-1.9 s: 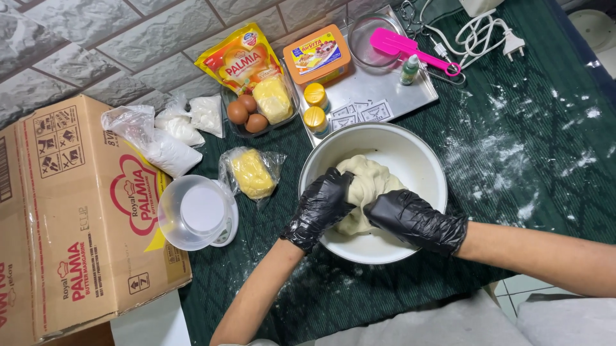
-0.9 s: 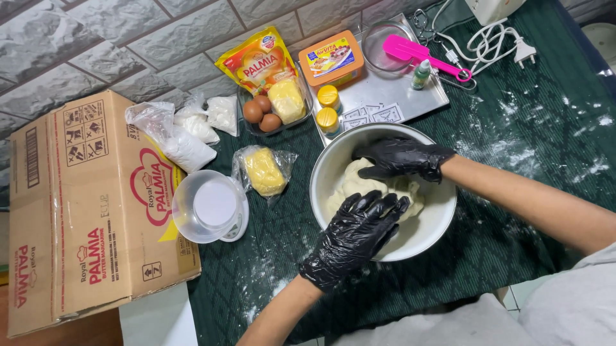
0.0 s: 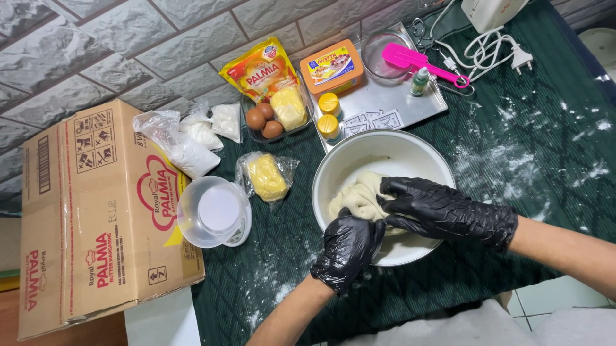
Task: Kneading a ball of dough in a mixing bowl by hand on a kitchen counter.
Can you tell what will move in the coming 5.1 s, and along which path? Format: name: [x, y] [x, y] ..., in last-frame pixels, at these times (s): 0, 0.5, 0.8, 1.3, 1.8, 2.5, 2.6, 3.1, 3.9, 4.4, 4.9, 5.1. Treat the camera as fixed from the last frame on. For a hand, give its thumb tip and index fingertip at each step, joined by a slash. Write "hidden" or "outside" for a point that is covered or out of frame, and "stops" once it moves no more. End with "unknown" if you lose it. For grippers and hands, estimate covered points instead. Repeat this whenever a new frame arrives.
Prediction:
ball of pale dough: [366, 202] [371, 203] [374, 201] [382, 199] [380, 176] [368, 172] [369, 172] [361, 177] [363, 176] [360, 173] stops
left hand: [391, 229]/[374, 237] [389, 228]/[371, 231] [376, 234]/[351, 208] [363, 222]/[350, 182] [380, 198]/[353, 164] [377, 197]/[348, 155] [380, 199]/[346, 160] [369, 222]/[347, 209] [361, 211]/[355, 205] [364, 233]/[352, 237] [383, 236]/[373, 236] [379, 227]/[367, 223]
right hand: [388, 223]/[382, 213] [390, 221]/[384, 187] [383, 227]/[383, 161] [368, 197]/[384, 170] [378, 164]/[373, 140] [371, 215]/[348, 164] [369, 218]/[343, 161] [377, 204]/[344, 169] [396, 205]/[355, 180] [353, 177]/[347, 167] [348, 163]/[363, 161] [379, 195]/[354, 161]

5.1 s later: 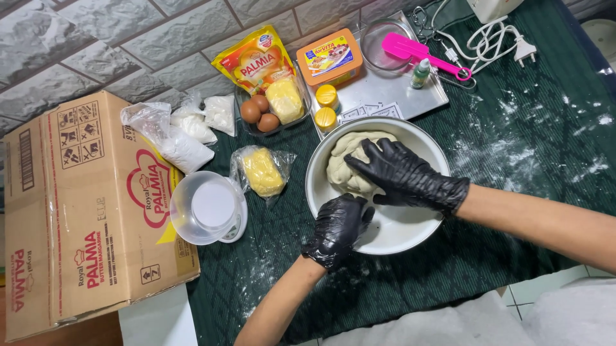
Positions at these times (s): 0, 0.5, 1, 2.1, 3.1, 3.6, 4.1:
left hand: [378, 223]/[366, 219] [373, 209]/[358, 203] [372, 212]/[360, 203] [392, 236]/[387, 229] [395, 211]/[386, 206] [378, 199]/[366, 204] [380, 199]/[367, 203]
right hand: [378, 191]/[354, 156] [376, 192]/[391, 141] [372, 169]/[389, 134] [356, 186]/[338, 194] [365, 189]/[334, 184] [387, 179]/[355, 140] [384, 172]/[360, 138]

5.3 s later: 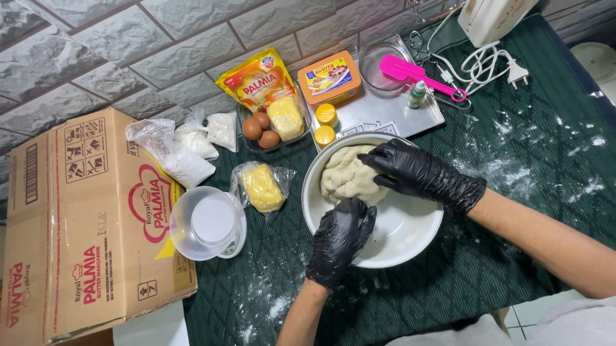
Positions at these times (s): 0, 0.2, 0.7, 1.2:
right hand: [378, 180]/[367, 161] [374, 176]/[365, 156] [376, 179]/[379, 165] [378, 170]/[385, 164]

